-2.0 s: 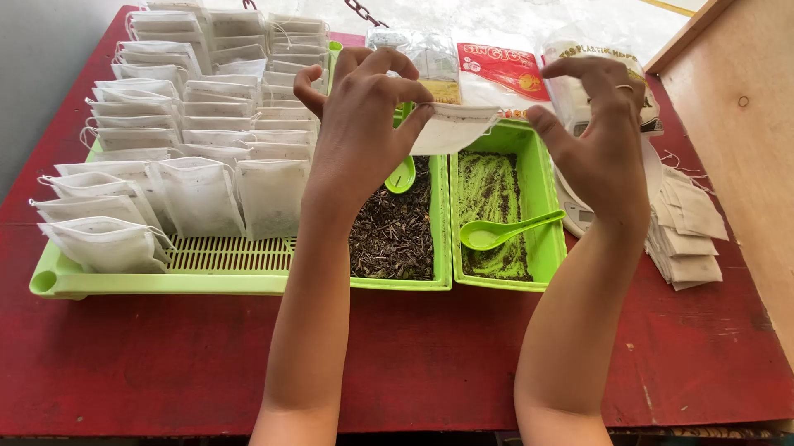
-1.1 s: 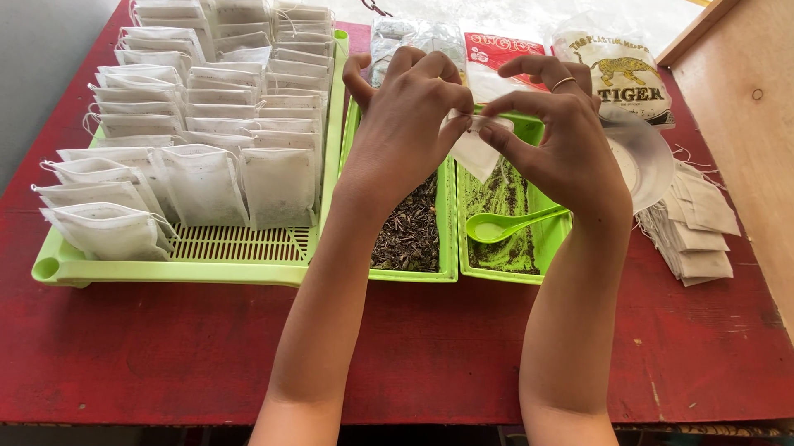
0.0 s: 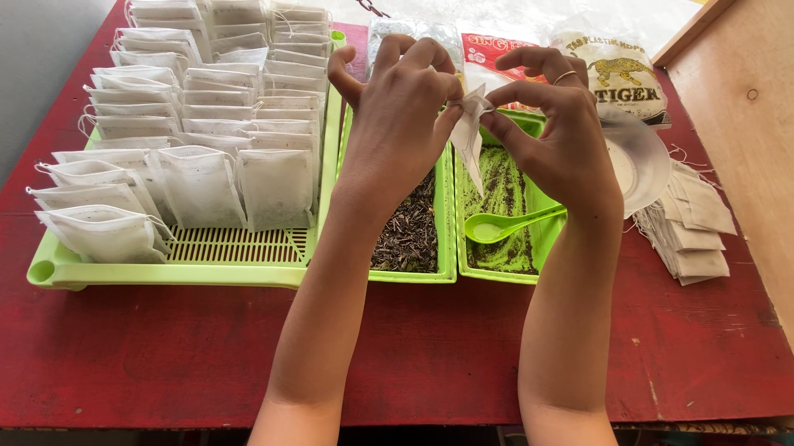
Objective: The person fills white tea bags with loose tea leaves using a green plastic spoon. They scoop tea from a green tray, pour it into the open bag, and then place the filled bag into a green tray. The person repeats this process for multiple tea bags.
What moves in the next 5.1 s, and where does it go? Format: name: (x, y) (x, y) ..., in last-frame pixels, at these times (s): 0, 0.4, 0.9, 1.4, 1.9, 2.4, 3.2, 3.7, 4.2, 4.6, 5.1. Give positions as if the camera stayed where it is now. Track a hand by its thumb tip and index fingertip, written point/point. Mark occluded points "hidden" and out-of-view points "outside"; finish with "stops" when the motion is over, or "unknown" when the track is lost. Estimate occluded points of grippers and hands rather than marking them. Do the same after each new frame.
white drawstring tea bag: (469, 136) (463, 129) (473, 122) (472, 126) (490, 86) (486, 98) (494, 117) (464, 144) (411, 135) (402, 139) (400, 142)
green plastic spoon: (504, 225) (504, 225) (504, 225) (504, 225) (504, 225) (504, 225) (504, 225) (504, 225) (503, 225) (501, 222) (435, 185)
left hand: (460, 113)/(457, 111) (444, 107)/(443, 103) (475, 116)/(453, 101) (474, 102)/(464, 100) (463, 98)/(457, 102) (454, 100)/(449, 99) (441, 178)/(439, 153) (476, 164)/(483, 148) (411, 159)/(399, 130) (398, 160)/(387, 147) (399, 162)/(386, 157)
right hand: (482, 116)/(484, 110) (479, 129)/(487, 96) (488, 107)/(496, 98) (477, 111)/(486, 104) (493, 103)/(498, 93) (500, 105)/(508, 83) (523, 86)/(529, 79) (493, 138)/(490, 107) (532, 228)/(526, 222) (525, 212)/(531, 210) (447, 165)/(455, 160)

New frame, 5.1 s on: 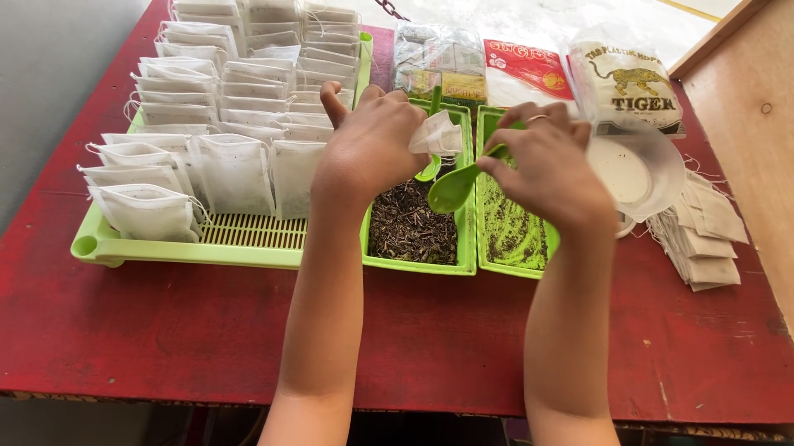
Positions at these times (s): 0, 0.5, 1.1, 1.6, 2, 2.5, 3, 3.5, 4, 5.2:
white drawstring tea bag: (433, 138) (432, 137) (428, 147) (417, 153) (433, 156) (429, 148) (404, 139) (409, 140) (439, 130) (479, 93)
green plastic spoon: (463, 181) (439, 185) (451, 187) (498, 148) (503, 123) (493, 105) (466, 174) (450, 205) stops
left hand: (431, 157)/(418, 152) (422, 153)/(413, 149) (414, 161)/(408, 152) (404, 177)/(390, 162) (453, 178)/(414, 170) (452, 165)/(412, 163) (423, 150)/(376, 153) (426, 159)/(388, 150) (456, 145)/(424, 142) (475, 106)/(462, 112)
right hand: (475, 162)/(481, 158) (439, 172)/(464, 171) (464, 151)/(473, 159) (549, 107)/(550, 106) (560, 87)/(565, 97) (538, 90)/(538, 94) (481, 135)/(495, 141) (487, 182)/(496, 186) (463, 149)/(460, 128) (478, 133)/(473, 112)

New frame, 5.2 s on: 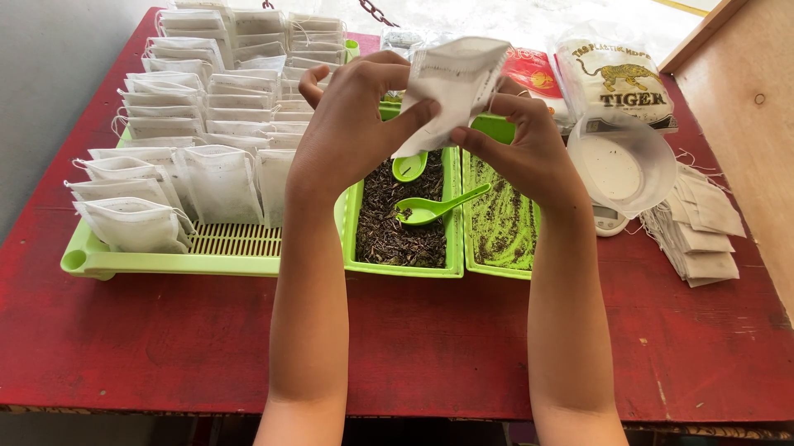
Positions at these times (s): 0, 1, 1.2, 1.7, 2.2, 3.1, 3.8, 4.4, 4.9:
white drawstring tea bag: (449, 94) (450, 114) (453, 107) (492, 109) (468, 142) (464, 129) (463, 142) (449, 147) (440, 144)
left hand: (445, 107)/(434, 114) (436, 147)/(422, 154) (446, 149)/(423, 149) (438, 142)/(433, 153) (417, 149)/(434, 152) (465, 177)/(472, 117) (478, 126)/(450, 104) (449, 123)/(448, 91) (436, 113)/(437, 119)
right hand: (451, 134)/(447, 114) (451, 135)/(454, 123) (454, 143)/(451, 138) (479, 129)/(473, 127) (468, 146)/(460, 119) (472, 117)/(482, 100) (458, 125)/(481, 116) (468, 123)/(471, 116) (465, 129)/(479, 116)

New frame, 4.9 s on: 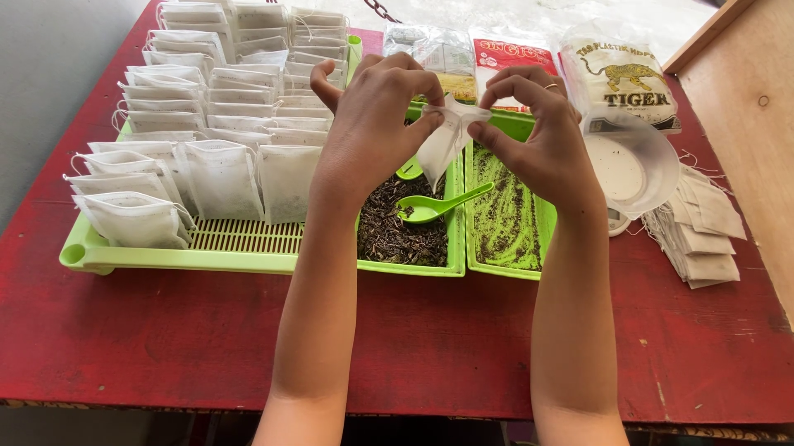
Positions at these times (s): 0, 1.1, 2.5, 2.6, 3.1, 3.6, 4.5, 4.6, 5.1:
white drawstring tea bag: (444, 141) (417, 128) (423, 134) (419, 138) (413, 149) (413, 149) (412, 151) (406, 151) (412, 153)
green plastic spoon: (435, 207) (435, 207) (439, 181) (442, 180) (462, 169) (444, 176) (460, 166) (467, 161) (474, 120)
left hand: (441, 110)/(441, 117) (396, 150)/(396, 156) (408, 154)/(403, 154) (402, 158)/(398, 156) (390, 172)/(390, 162) (392, 173)/(389, 160) (383, 178)/(381, 165) (379, 177)/(374, 164) (404, 173)/(388, 164)
right hand: (470, 126)/(484, 113) (464, 156)/(483, 172) (454, 145)/(461, 151) (464, 141)/(473, 148) (500, 128)/(506, 135) (460, 144)/(467, 146) (494, 127)/(504, 135) (513, 121)/(519, 129) (540, 85)/(544, 101)

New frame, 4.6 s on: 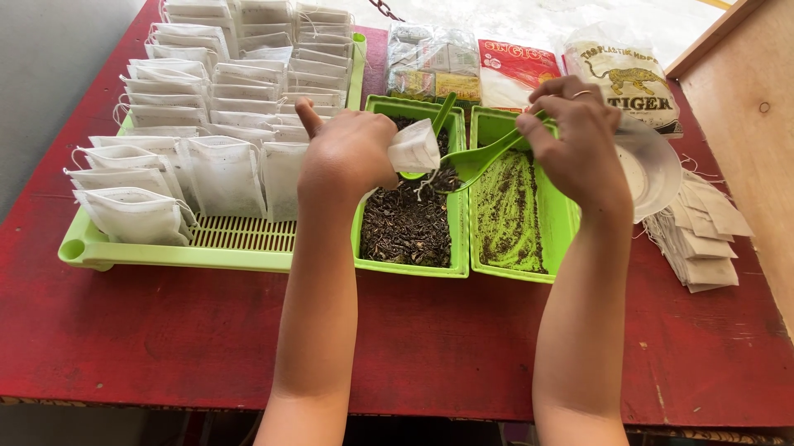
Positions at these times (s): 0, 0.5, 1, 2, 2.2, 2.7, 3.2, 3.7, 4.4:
white drawstring tea bag: (412, 151) (419, 154) (421, 140) (413, 134) (428, 133) (453, 129) (464, 112) (454, 96) (467, 82)
green plastic spoon: (474, 162) (485, 122) (480, 82) (436, 206) stops
left hand: (385, 177)/(380, 164) (410, 173)/(394, 164) (426, 151)/(402, 156) (413, 146)/(396, 134) (439, 143)/(411, 144) (440, 128)/(440, 124) (442, 163)/(424, 116) (452, 145)/(453, 122) (452, 151)/(422, 139)
right hand: (521, 123)/(526, 131) (552, 88)/(554, 104) (548, 85)/(542, 85) (449, 147)/(451, 135) (449, 135)/(455, 125) (477, 111)/(482, 109) (509, 90)/(512, 87) (471, 148)/(469, 125) (464, 134)/(468, 138)

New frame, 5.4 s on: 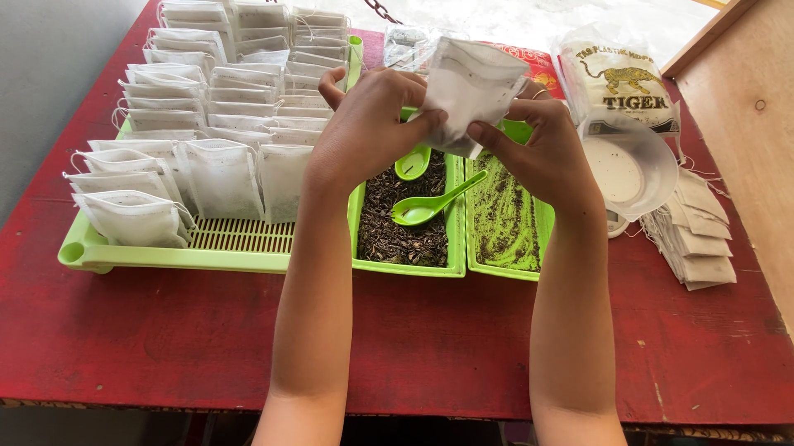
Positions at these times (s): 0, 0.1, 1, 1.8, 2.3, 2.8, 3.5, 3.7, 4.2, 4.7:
white drawstring tea bag: (469, 97) (469, 101) (460, 142) (452, 144) (459, 139) (450, 142) (454, 144) (454, 132) (431, 125) (434, 125)
green plastic spoon: (431, 206) (431, 206) (431, 206) (431, 206) (431, 206) (431, 206) (431, 206) (431, 206) (430, 205) (416, 190)
left hand: (446, 113)/(425, 139) (441, 127)/(441, 140) (462, 120)/(453, 119) (445, 113)/(449, 117) (468, 134)/(436, 105) (447, 112)/(446, 114) (489, 187)/(483, 121) (462, 172)/(444, 160) (415, 147)/(404, 147) (415, 147)/(404, 146)
right hand: (468, 128)/(472, 121) (470, 126)/(469, 120) (468, 129)/(483, 128) (504, 108)/(466, 101) (476, 119)/(484, 109) (472, 121)/(485, 111) (477, 118)/(480, 105) (487, 115)/(491, 102) (460, 174)/(476, 182) (434, 174)/(440, 159)

